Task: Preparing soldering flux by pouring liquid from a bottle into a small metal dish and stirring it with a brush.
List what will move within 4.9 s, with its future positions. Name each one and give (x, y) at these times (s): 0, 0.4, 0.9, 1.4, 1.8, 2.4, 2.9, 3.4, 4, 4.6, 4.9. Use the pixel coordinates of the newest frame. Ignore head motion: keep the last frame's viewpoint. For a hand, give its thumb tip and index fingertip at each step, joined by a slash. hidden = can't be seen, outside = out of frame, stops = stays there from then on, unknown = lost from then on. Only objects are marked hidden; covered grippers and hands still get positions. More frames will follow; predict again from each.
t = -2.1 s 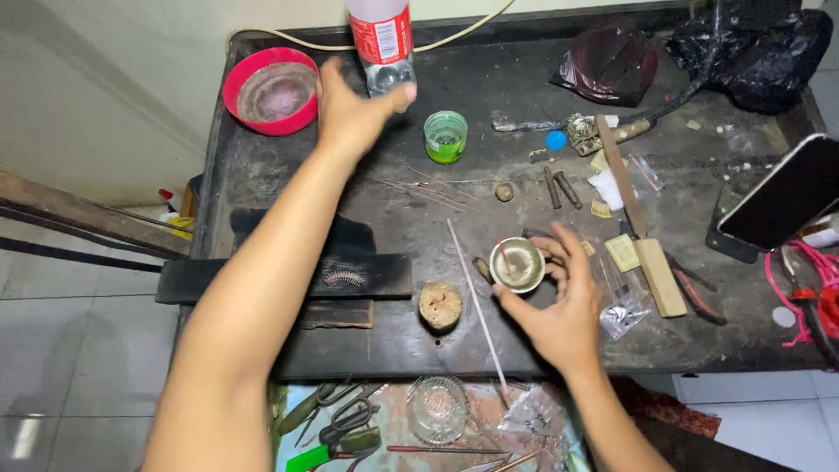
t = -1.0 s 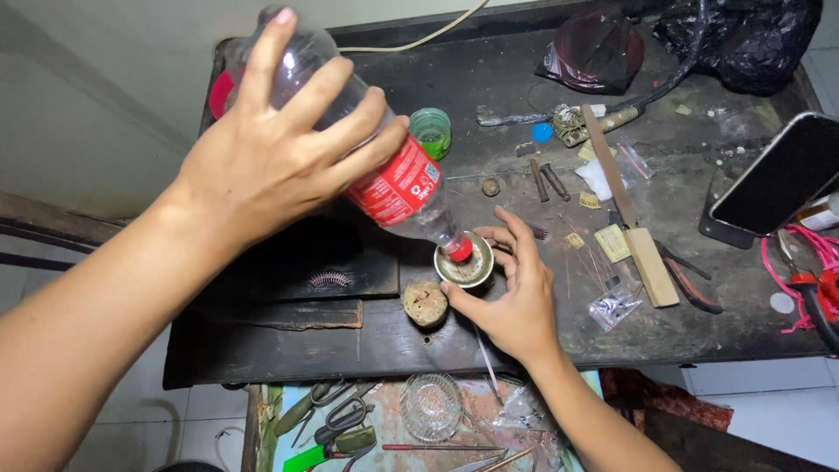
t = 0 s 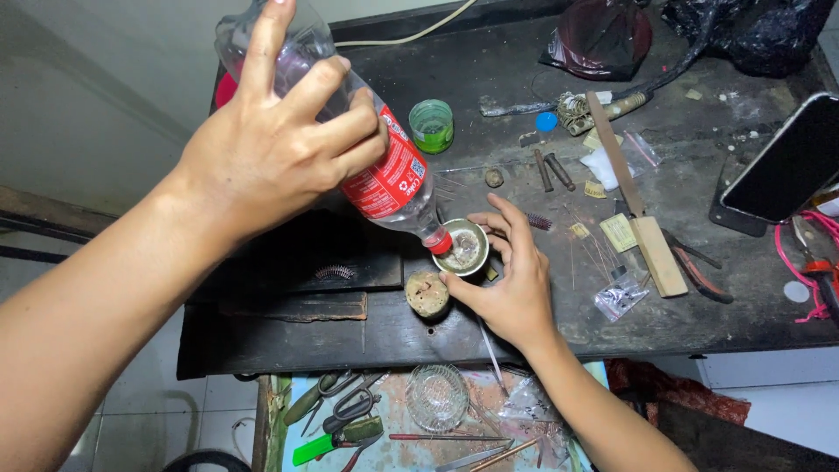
clear plastic bottle with red label: (341, 121) (336, 119) (331, 126) (337, 133) (339, 161) (342, 26) (354, 83) stops
small round metal dish: (460, 248) (458, 249) (458, 251) (456, 249) (459, 248) (464, 247) (465, 287) (404, 373) (404, 361) (411, 372) (412, 372)
small thin red brush: hidden hidden hidden hidden hidden (451, 240) (450, 279) (391, 363) (327, 347) (318, 343) (318, 343)
small pliers with dark red handles: (355, 452) (355, 452) (355, 452) (355, 452) (355, 452) (355, 452) (355, 452) (355, 452) (355, 452) (333, 420) (320, 402)
left hand: (352, 114)/(364, 116) (340, 99)/(355, 104) (333, 108)/(352, 116) (336, 120)/(358, 119) (307, 171)/(357, 118) (382, 65)/(330, 30) (349, 133)/(340, 118) (367, 360)/(373, 358) (305, 355)/(313, 350) (353, 469)/(344, 464) (347, 465)/(353, 419)
right hand: (445, 273)/(490, 197) (445, 274)/(489, 196) (444, 278)/(488, 201) (444, 278)/(483, 203) (443, 277)/(488, 202) (447, 276)/(495, 206) (449, 320)/(497, 240) (397, 415)/(410, 313) (397, 395)/(403, 308) (398, 403)/(395, 339) (398, 410)/(396, 339)

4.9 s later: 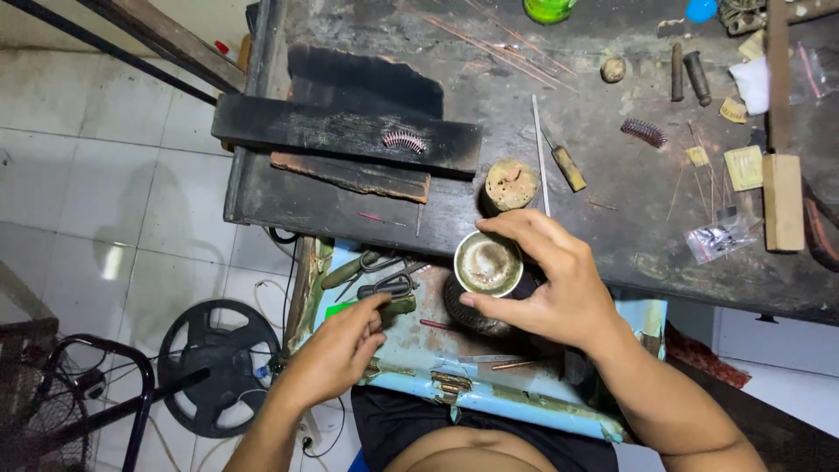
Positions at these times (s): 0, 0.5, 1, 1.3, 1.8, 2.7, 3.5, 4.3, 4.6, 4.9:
small round metal dish: (488, 265) (496, 266) (472, 268) (468, 269) (471, 267) (463, 250) (465, 258) stops
small pliers with dark red handles: (374, 274) (362, 230) (351, 199) (348, 195) (357, 228) (419, 251) (436, 256) (437, 267) stops
left hand: (382, 340)/(393, 301) (346, 215)/(368, 218) (396, 225)/(355, 191) (367, 197)/(361, 188) (362, 228)/(392, 221) (429, 246)/(436, 244) (449, 254)/(456, 252) (453, 268)/(453, 266) (452, 259)/(454, 260) (452, 266)/(451, 268)
right hand: (463, 299)/(478, 227) (469, 300)/(485, 226) (448, 304)/(461, 232) (445, 303)/(457, 233) (448, 296)/(465, 232) (439, 277)/(466, 219) (440, 287)/(465, 230) stops

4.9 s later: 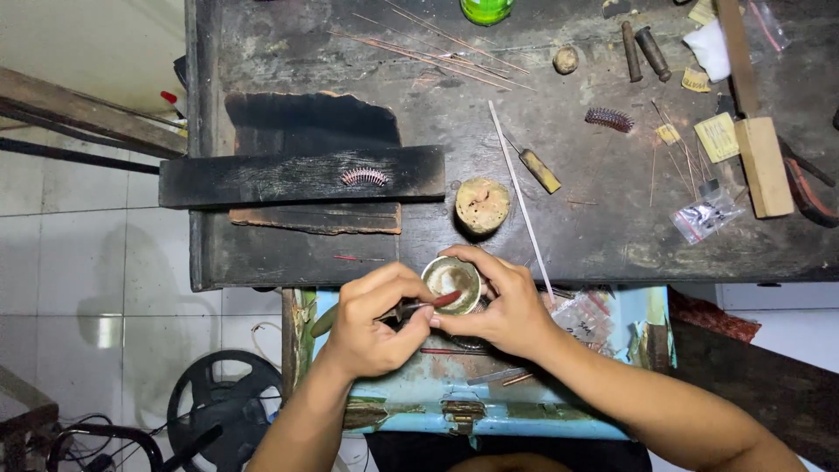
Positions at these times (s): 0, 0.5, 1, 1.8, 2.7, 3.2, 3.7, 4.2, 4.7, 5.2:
left hand: (436, 301)/(435, 304) (425, 285)/(431, 287) (436, 296)/(437, 299) (433, 290)/(435, 291) (438, 299)/(437, 300) (434, 297)/(435, 298) (435, 296)/(435, 298) (436, 293)/(440, 297) (438, 299)/(440, 298) (433, 291)/(441, 291)

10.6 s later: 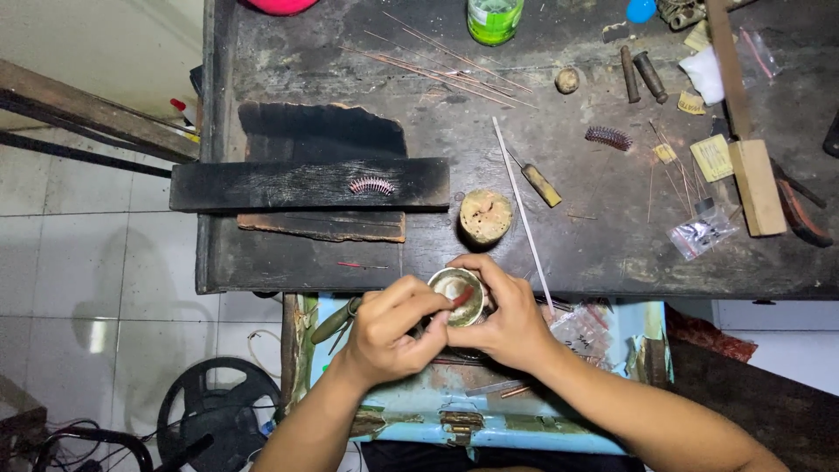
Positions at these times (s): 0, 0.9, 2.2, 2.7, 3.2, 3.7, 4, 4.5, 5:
small pliers with dark red handles: (431, 312) (423, 302) (427, 316) (427, 316) (426, 314) (421, 311) (418, 302) (414, 302) (418, 315)
left hand: (449, 309)/(450, 314) (434, 298)/(439, 301) (448, 310)/(449, 313) (445, 311)/(449, 315) (447, 308)/(451, 310) (441, 302)/(445, 304) (431, 293)/(437, 295) (424, 296)/(432, 296) (435, 309)/(436, 313)

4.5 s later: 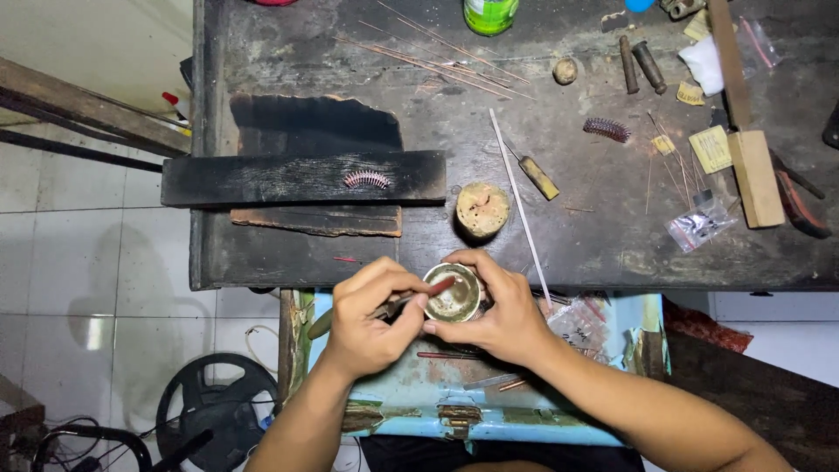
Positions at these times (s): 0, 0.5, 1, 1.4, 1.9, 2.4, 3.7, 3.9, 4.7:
left hand: (421, 291)/(430, 292) (432, 304)/(434, 308) (436, 299)/(439, 300) (438, 300)/(440, 302) (436, 301)/(438, 304) (430, 297)/(435, 297) (429, 292)/(437, 292) (427, 289)/(435, 289) (417, 296)/(421, 291)

